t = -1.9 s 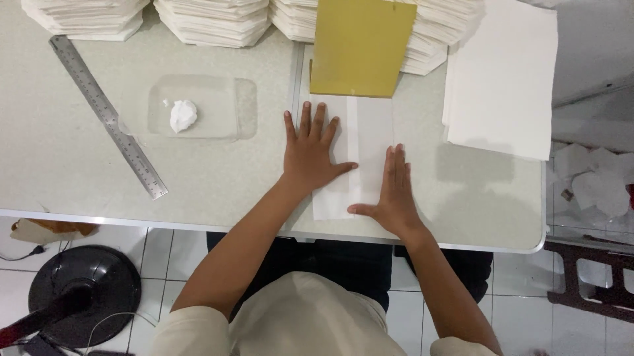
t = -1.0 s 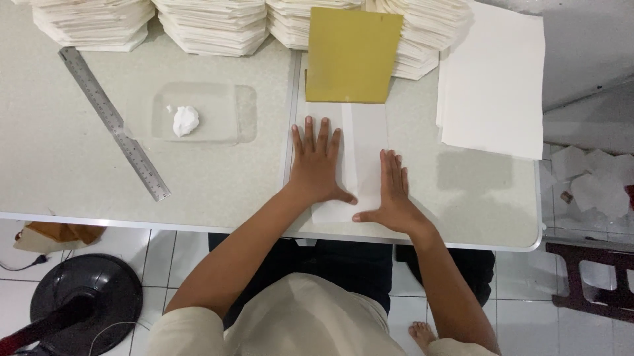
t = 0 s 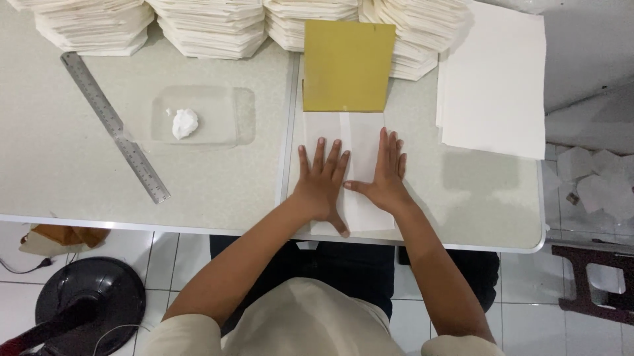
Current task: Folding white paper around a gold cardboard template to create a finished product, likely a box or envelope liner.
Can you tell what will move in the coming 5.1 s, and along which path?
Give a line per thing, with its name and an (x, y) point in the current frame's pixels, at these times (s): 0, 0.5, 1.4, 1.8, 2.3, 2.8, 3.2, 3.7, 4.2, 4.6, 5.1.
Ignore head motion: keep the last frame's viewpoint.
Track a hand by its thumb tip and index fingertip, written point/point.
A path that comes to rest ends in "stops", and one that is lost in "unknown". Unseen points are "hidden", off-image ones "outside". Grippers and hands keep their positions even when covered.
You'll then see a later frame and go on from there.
gold cardboard template: (348, 66) (348, 66) (348, 66) (348, 66) (348, 66) (348, 66) (348, 66) (356, 75) (342, 114) (347, 109) (347, 109)
folded white paper sheet: (351, 173) (342, 165) (329, 162) (329, 162) (329, 162) (329, 162) (329, 162) (329, 162) (329, 162) (329, 162) (359, 188)
left hand: (351, 235)/(346, 154) (358, 188)/(340, 132) (357, 183)/(347, 133) (356, 181)/(346, 133) (349, 172)/(346, 133) (351, 181)/(344, 133) (350, 176)/(340, 133) (343, 156)/(315, 120) (324, 180)/(305, 118) (339, 196)/(330, 139) (338, 202)/(349, 180)
right hand: (343, 184)/(384, 129) (353, 168)/(384, 128) (177, 156)/(180, 117) (177, 157)/(176, 113) (190, 151)/(184, 106) (190, 147)/(187, 95) (426, 66)/(435, 53) (443, 90)/(444, 77) (372, 129)/(408, 91) (370, 138)/(392, 104) (371, 136)/(391, 103)

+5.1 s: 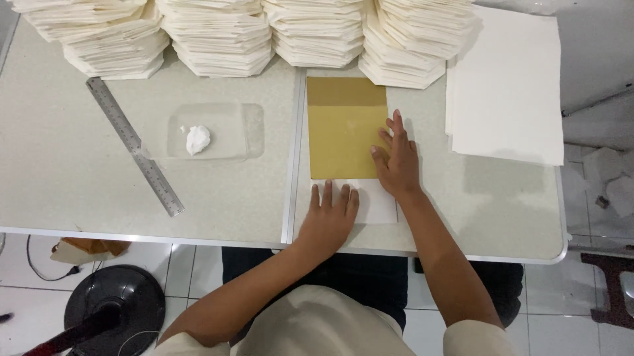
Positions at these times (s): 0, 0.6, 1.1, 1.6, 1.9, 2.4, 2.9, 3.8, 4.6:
folded white paper sheet: (361, 202) (365, 200) (365, 189) (360, 195) (360, 189) (355, 184) (352, 184) (350, 183) (338, 186)
left hand: (344, 213)/(355, 191) (344, 195)/(354, 182) (332, 179)/(344, 164) (331, 167)/(340, 151) (333, 167)/(338, 144) (341, 158)/(347, 137) (334, 144)/(344, 153) (339, 140)/(341, 155) (327, 131)/(334, 163)
right hand: (376, 147)/(395, 114) (379, 146)/(397, 112) (376, 151)/(394, 116) (371, 153)/(390, 117) (371, 158)/(385, 124) (361, 164)/(372, 133) (361, 163)/(367, 134) (356, 161)/(360, 136) (337, 160)/(364, 122)

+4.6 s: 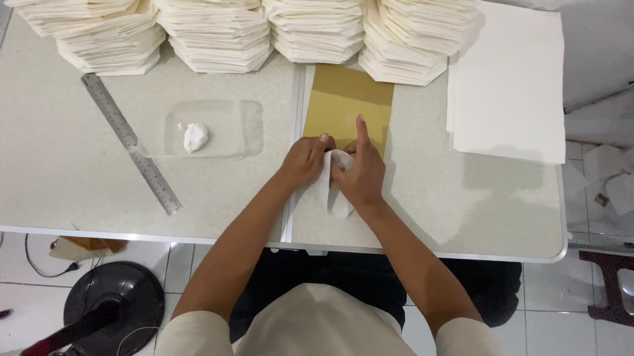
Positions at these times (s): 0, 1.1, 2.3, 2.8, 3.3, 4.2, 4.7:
left hand: (326, 127)/(333, 160) (336, 137)/(331, 158) (341, 142)/(337, 148) (340, 140)/(339, 143) (341, 133)/(344, 137) (348, 129)/(347, 139) (349, 133)/(347, 141)
right hand: (336, 158)/(363, 119) (362, 140)/(372, 116) (352, 142)/(366, 111) (354, 141)/(361, 111) (356, 139)/(369, 109) (360, 135)/(380, 104) (361, 134)/(378, 105)

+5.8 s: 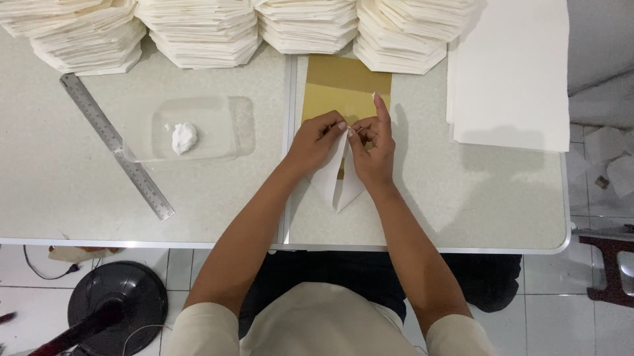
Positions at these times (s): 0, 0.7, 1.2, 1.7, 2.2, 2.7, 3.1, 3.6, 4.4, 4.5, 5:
left hand: (342, 120)/(347, 134) (346, 128)/(347, 132) (345, 127)/(343, 130) (345, 122)/(339, 120) (351, 124)/(336, 102) (349, 122)/(339, 100) (346, 120)/(338, 98) (347, 119)/(336, 98) (360, 133)/(338, 98) (358, 133)/(337, 99) (352, 123)/(339, 99)
right hand: (354, 130)/(380, 96) (354, 130)/(383, 97) (353, 135)/(370, 101) (348, 169)/(364, 127) (342, 200)/(366, 146) (341, 208)/(372, 156) (339, 173)/(348, 135) (377, 201)/(383, 165) (352, 189)/(363, 149) (358, 206)/(368, 164) (341, 195)/(353, 150)

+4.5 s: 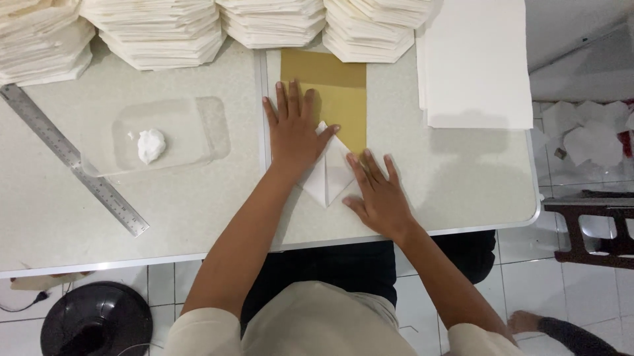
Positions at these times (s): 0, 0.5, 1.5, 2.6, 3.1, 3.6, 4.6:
left hand: (336, 126)/(311, 93) (329, 117)/(313, 92) (328, 115)/(311, 92) (327, 115)/(310, 93) (310, 112)/(307, 94) (310, 136)/(303, 108) (317, 167)/(321, 120)
right hand: (342, 199)/(349, 157) (324, 191)/(333, 144) (330, 244)/(333, 197) (336, 261)/(324, 205) (320, 193)/(323, 144) (309, 176)/(319, 126) (317, 167)/(331, 120)

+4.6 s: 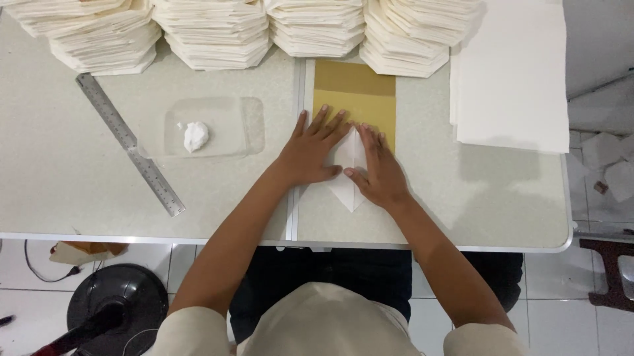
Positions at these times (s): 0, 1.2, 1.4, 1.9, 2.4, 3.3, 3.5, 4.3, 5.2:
left hand: (343, 170)/(351, 126) (341, 169)/(341, 136) (343, 160)/(337, 140) (339, 152)/(336, 139) (340, 152)/(335, 139) (341, 153)/(339, 148) (341, 154)/(339, 152) (344, 167)/(344, 165) (348, 165)/(347, 145)
right hand: (343, 170)/(361, 126) (358, 153)/(387, 111) (354, 159)/(381, 118) (350, 188)/(351, 159) (350, 194)/(351, 166) (362, 155)/(380, 109) (358, 160)/(375, 115) (364, 168)/(366, 128) (348, 172)/(362, 117)

